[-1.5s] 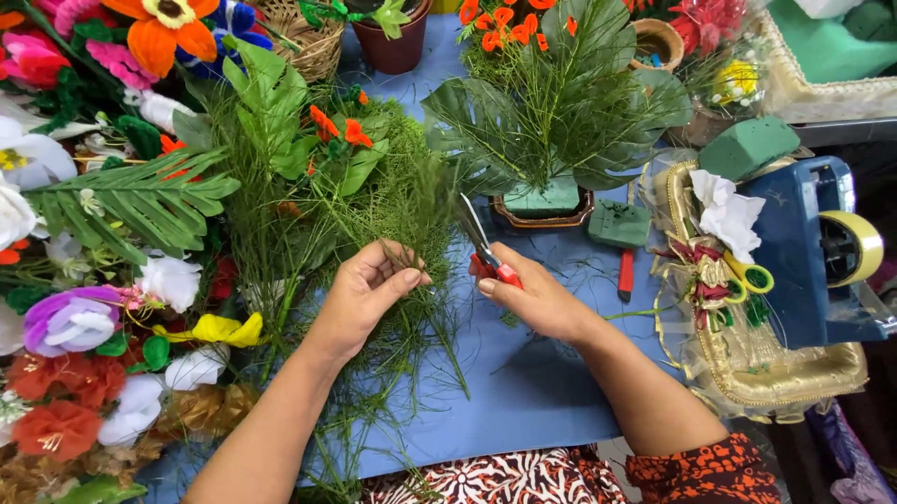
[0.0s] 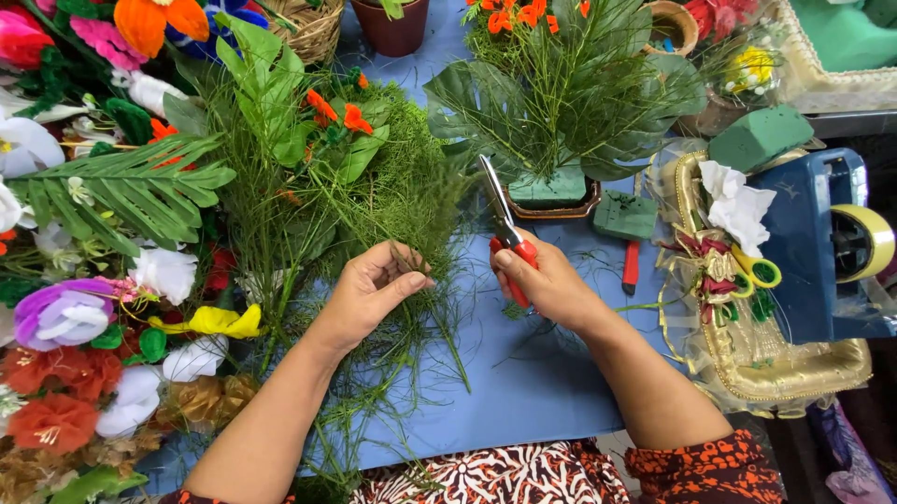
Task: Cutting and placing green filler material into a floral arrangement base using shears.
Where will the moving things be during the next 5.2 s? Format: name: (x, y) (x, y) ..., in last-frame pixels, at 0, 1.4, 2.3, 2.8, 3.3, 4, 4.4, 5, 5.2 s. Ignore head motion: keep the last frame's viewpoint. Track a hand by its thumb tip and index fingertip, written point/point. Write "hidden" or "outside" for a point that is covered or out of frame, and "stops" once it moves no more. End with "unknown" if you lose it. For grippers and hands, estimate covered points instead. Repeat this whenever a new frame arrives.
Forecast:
red-handled shears: (509, 235) (486, 256) (494, 247) (495, 247) (497, 246) (515, 235) (510, 240) (534, 225) (528, 229)
wispy green filler sprig: (435, 224) (426, 221) (428, 216) (428, 211) (432, 217) (437, 216) (439, 219) (429, 215) (416, 208)
left hand: (425, 275)/(423, 267) (416, 262)/(410, 255) (413, 261)/(406, 255) (408, 262)/(401, 259) (414, 263)/(405, 268) (412, 260)/(404, 268) (413, 265)/(413, 268) (411, 262)/(413, 257) (403, 255)/(403, 247)
right hand: (493, 253)/(495, 268) (477, 277)/(485, 281) (483, 267)/(489, 273) (486, 268)/(484, 256) (489, 268)/(485, 258) (501, 250)/(500, 266) (490, 263)/(498, 264) (518, 239)/(505, 248) (513, 244)/(499, 246)

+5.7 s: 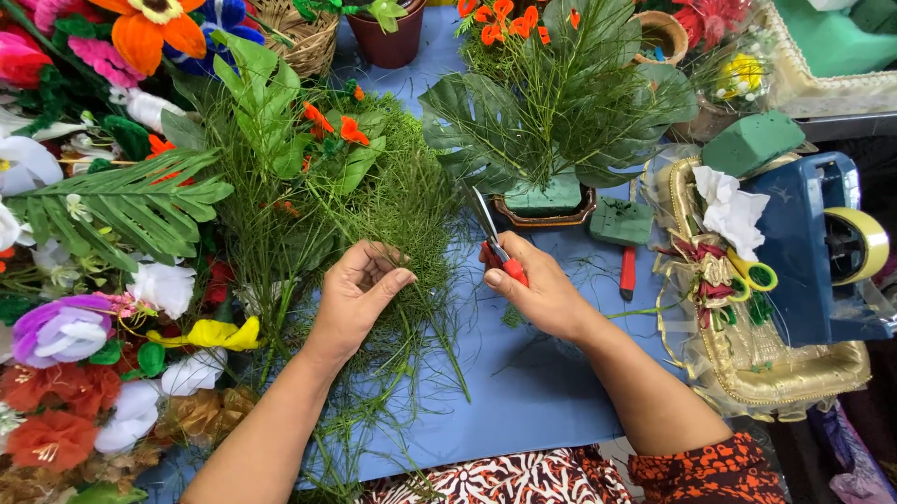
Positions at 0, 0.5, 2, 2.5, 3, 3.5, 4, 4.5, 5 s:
red-handled shears: (496, 251) (495, 252) (511, 240) (487, 258) (475, 273) (479, 266) (477, 275) (482, 265) (483, 263)
left hand: (405, 271)/(400, 260) (411, 272)/(404, 265) (415, 281)/(411, 279) (402, 271)/(389, 265) (408, 270)/(394, 271) (424, 279)/(411, 278) stops
right hand: (484, 269)/(485, 259) (483, 269)/(491, 270) (499, 257)/(492, 257) (477, 281)/(484, 269) (465, 303)/(473, 273) (467, 289)/(479, 278) (475, 289)/(487, 301) (477, 282)/(487, 297) (478, 284)/(494, 294)

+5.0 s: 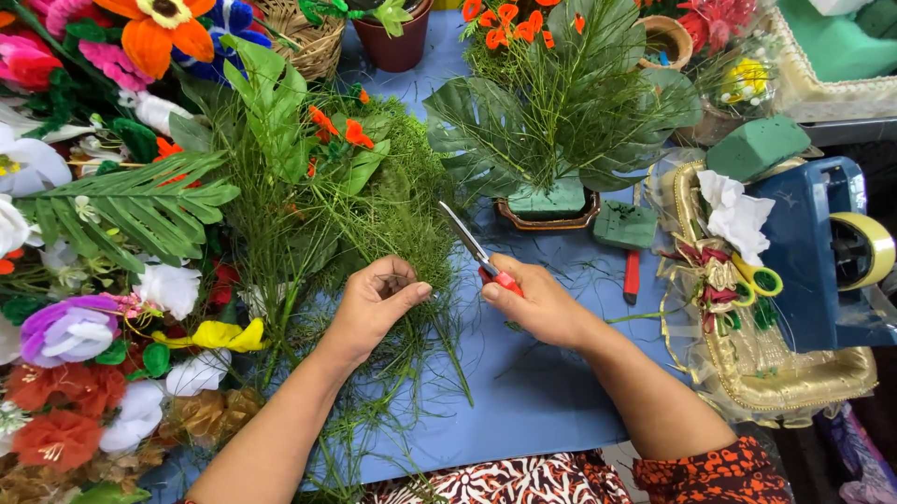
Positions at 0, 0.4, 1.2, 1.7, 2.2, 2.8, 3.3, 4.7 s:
red-handled shears: (488, 266) (493, 262) (506, 252) (499, 269) (512, 255) (521, 244) (514, 249) (509, 248)
wispy green filler sprig: (423, 238) (432, 245) (442, 249) stops
left hand: (431, 285)/(418, 286) (434, 294)/(423, 294) (438, 302)/(428, 302) (429, 293)/(420, 296) (433, 296)/(425, 297) (434, 294)/(425, 302) (424, 286)/(412, 298) (427, 287)/(414, 297)
right hand: (482, 287)/(498, 297) (484, 280)/(491, 280) (494, 269)/(506, 274) (496, 284)/(490, 298) (513, 270)/(496, 291) (515, 270)/(502, 275) (497, 275)/(506, 255) (495, 274)/(506, 264)

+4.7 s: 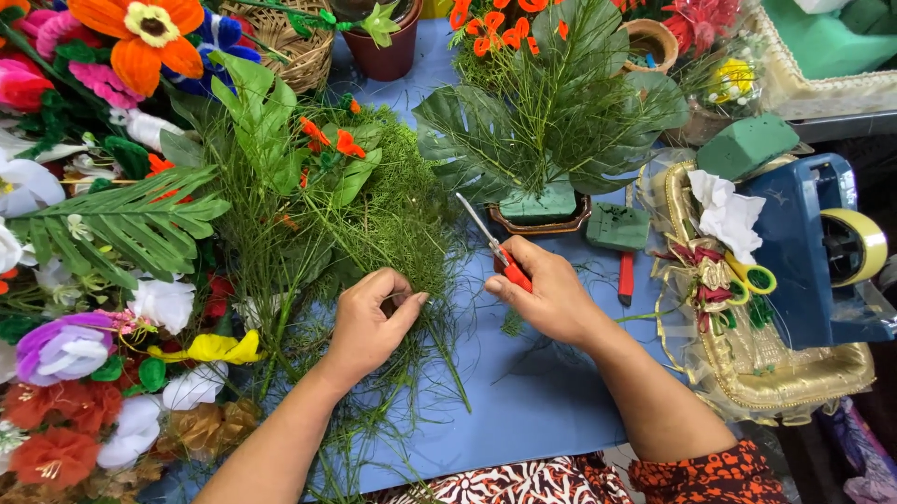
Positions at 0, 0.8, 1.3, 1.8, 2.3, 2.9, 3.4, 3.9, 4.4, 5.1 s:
red-handled shears: (500, 253) (513, 250) (496, 266) (470, 288) (476, 297) stops
wispy green filler sprig: (437, 255) (438, 255) (421, 253) (410, 248) (420, 254) (457, 274) (467, 288) (465, 289) (471, 286) (474, 277)
left hand: (419, 294)/(407, 304) (422, 299)/(410, 306) (409, 290)/(398, 300) (399, 280)/(388, 291) (409, 287)/(396, 301) (431, 308)/(414, 316) (435, 315)/(419, 319) (438, 317)/(419, 323) (436, 320)/(431, 319) (430, 302)/(427, 305)
right hand: (487, 279)/(498, 269) (496, 267)/(502, 264) (481, 291)/(489, 266) (467, 326)/(488, 269) (456, 339)/(484, 262) (479, 280)/(486, 269) (472, 287)/(487, 265) (488, 275)/(489, 274) (506, 266)/(502, 270) (502, 263)/(496, 246)

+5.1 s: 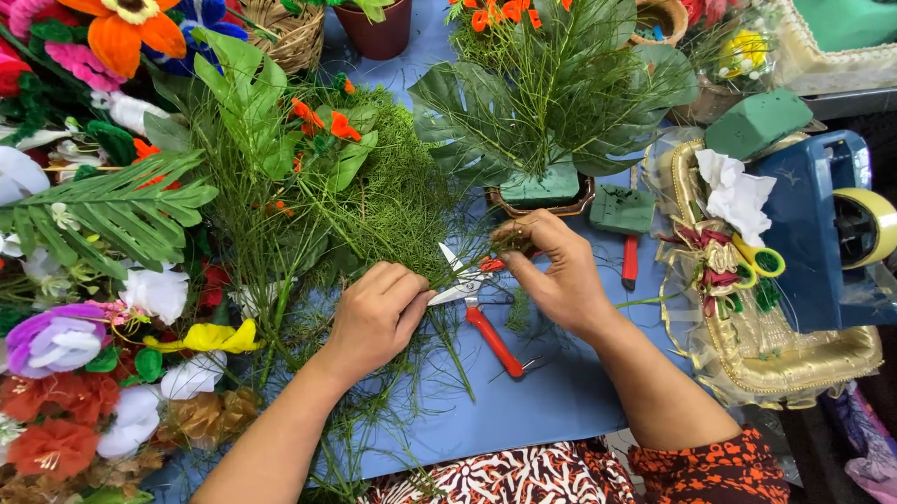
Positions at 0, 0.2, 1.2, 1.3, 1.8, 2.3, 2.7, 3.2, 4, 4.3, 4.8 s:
red-handled shears: (479, 288) (479, 288) (479, 288) (479, 288) (479, 288) (479, 288) (479, 288) (476, 275) (484, 260) (486, 257) (491, 258)
wispy green filler sprig: (474, 263) (473, 261) (479, 269) (475, 266) (411, 218) (381, 211) (366, 209) (356, 203) (385, 214) (403, 220) (404, 220)
left hand: (429, 289)/(426, 292) (429, 289)/(424, 292) (439, 303)/(433, 306) (433, 297)/(429, 303) (391, 260)/(395, 274) (379, 255)/(376, 265) (374, 251)/(369, 258) (362, 244)/(358, 253) (377, 252)/(374, 262) (392, 260)/(385, 271) (390, 259)/(385, 271)
right hand: (503, 249)/(497, 231) (508, 249)/(523, 224) (512, 247)/(499, 241) (515, 241)/(504, 234) (509, 244)/(501, 231) (480, 275)/(469, 275) (465, 351)/(475, 255) (488, 314)/(481, 249) (477, 291)/(475, 247) (476, 285)/(474, 246) (480, 271)/(474, 256)

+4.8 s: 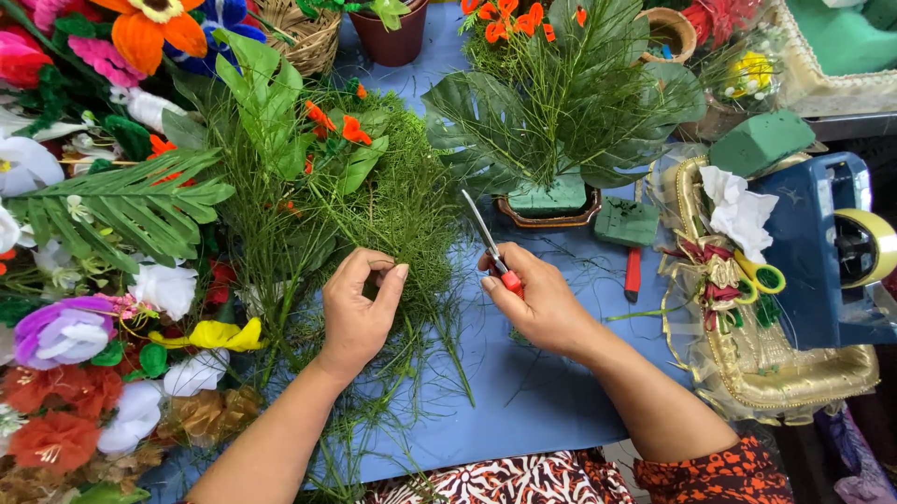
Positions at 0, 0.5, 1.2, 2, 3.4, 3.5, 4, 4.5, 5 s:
red-handled shears: (499, 265) (483, 286) (487, 275) (494, 272) (498, 263) (500, 262) (502, 265) stops
left hand: (400, 262)/(394, 274) (389, 259)/(383, 270) (395, 262)/(391, 272) (399, 263)/(395, 275) (390, 260)/(389, 266) (397, 264)/(396, 271) (409, 272)/(411, 278) stops
right hand: (487, 278)/(482, 262) (481, 304)/(463, 299) (483, 293)/(463, 282) (485, 288)/(471, 279) (489, 284)/(477, 269) (491, 282)/(478, 267) (489, 278)/(482, 268) (490, 278)/(482, 268) (483, 284)/(481, 275)

